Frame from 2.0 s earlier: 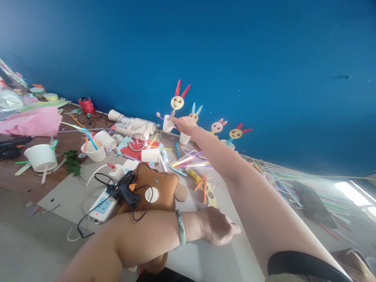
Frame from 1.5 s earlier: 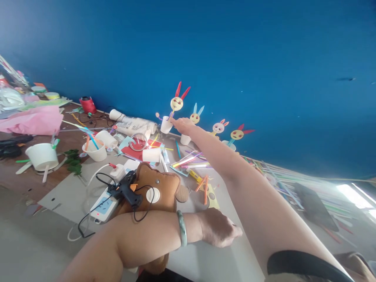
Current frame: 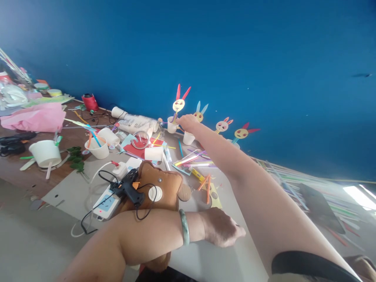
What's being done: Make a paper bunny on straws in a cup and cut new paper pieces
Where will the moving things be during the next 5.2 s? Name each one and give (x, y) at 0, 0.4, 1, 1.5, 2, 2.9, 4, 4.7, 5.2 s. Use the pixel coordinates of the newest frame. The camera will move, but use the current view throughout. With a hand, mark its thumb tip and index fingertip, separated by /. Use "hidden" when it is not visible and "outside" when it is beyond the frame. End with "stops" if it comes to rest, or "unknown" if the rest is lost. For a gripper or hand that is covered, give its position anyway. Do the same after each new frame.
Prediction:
right hand: (182, 124)/(176, 122) (183, 126)/(179, 129) (182, 128)/(180, 129) (182, 129)/(180, 129) (194, 147)/(192, 143) (191, 139)/(192, 135) (211, 141)/(212, 139) (211, 142)/(211, 138) (214, 148)/(215, 139)

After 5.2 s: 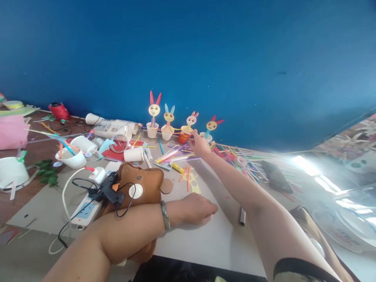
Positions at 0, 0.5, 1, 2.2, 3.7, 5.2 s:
left hand: (209, 215)/(207, 215) (210, 216)/(208, 215) (209, 215)/(207, 215) (209, 215)/(209, 215) (209, 215)/(209, 215) (232, 255)/(217, 239)
right hand: (190, 141)/(190, 133) (201, 151)/(200, 150) (189, 136)/(189, 132) (180, 144)/(179, 139) (173, 142)/(170, 139) (200, 194)/(195, 191)

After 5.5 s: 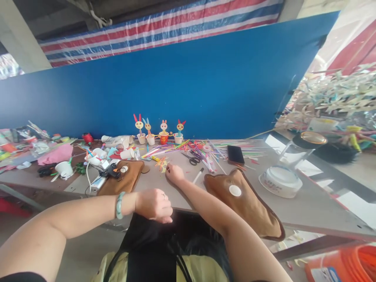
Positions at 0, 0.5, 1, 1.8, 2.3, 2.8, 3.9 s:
red-eared paper bunny on purple straws in a white cup: (140, 131) (140, 131) (140, 131) (141, 127) (136, 127) (125, 124) (158, 145)
left hand: (172, 222)/(164, 213) (138, 155)/(138, 157) (139, 140)/(139, 139) (142, 135)/(142, 135) (140, 136)/(139, 136) (129, 131)/(130, 132) (157, 155)/(157, 159)

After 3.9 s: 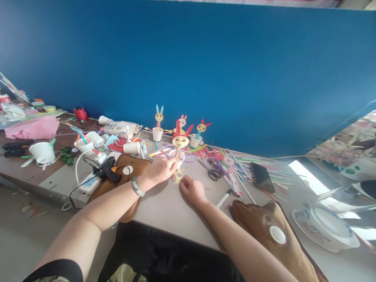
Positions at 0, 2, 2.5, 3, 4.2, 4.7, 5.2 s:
red-eared paper bunny on purple straws in a white cup: (179, 150) (175, 134) (179, 137) (178, 139) (181, 141) (173, 139) (177, 142)
left hand: (175, 162)/(173, 166) (163, 152)/(168, 153) (168, 156)/(170, 158) (168, 156)/(170, 158) (170, 159)/(171, 159) (165, 153)/(166, 153) (168, 157)/(170, 156)

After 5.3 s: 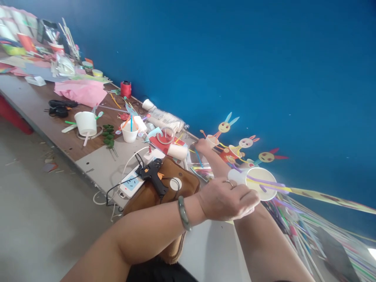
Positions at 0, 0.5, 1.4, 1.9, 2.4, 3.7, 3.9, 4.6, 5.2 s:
red-eared paper bunny on purple straws in a white cup: (276, 187) (279, 188) (258, 211) (258, 217) (267, 219) stops
small yellow paper circle: hidden hidden outside outside (279, 278) (269, 266) (267, 266) (267, 263) (292, 281)
left hand: (250, 201)/(245, 195) (252, 201)/(246, 196) (243, 227)/(234, 224) (244, 233)/(243, 227) (262, 258)/(259, 249) (267, 264)/(251, 252) (271, 276)/(256, 262) (262, 260)/(252, 260) (292, 281)/(282, 278)
right hand: (190, 143)/(194, 140) (195, 142)/(195, 143) outside outside outside (274, 270)/(266, 274) (268, 269)/(267, 276) (277, 274)/(270, 279) outside

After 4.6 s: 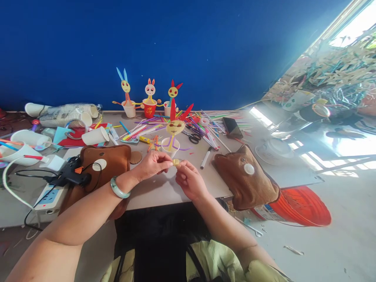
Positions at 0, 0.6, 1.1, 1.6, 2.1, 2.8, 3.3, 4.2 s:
small yellow paper circle: (176, 162) (176, 161) (63, 228) outside (54, 206) (118, 173) (124, 171) (123, 174)
black hot glue gun: (73, 172) (73, 172) (73, 172) (76, 168) (120, 206) (146, 190) (152, 184) (153, 188)
left hand: (173, 163)/(172, 167) (171, 162)/(170, 164) (46, 237)/(50, 246) outside (49, 216)/(55, 218) (111, 180)/(113, 181) (118, 179)/(120, 179) (120, 182)/(123, 179)
right hand: (177, 164)/(182, 169) (172, 169)/(177, 172) (76, 184)/(79, 180) (89, 173)/(82, 163) (107, 225)/(110, 214) (140, 199)/(143, 191) (144, 196)/(150, 173) (146, 199)/(151, 175)

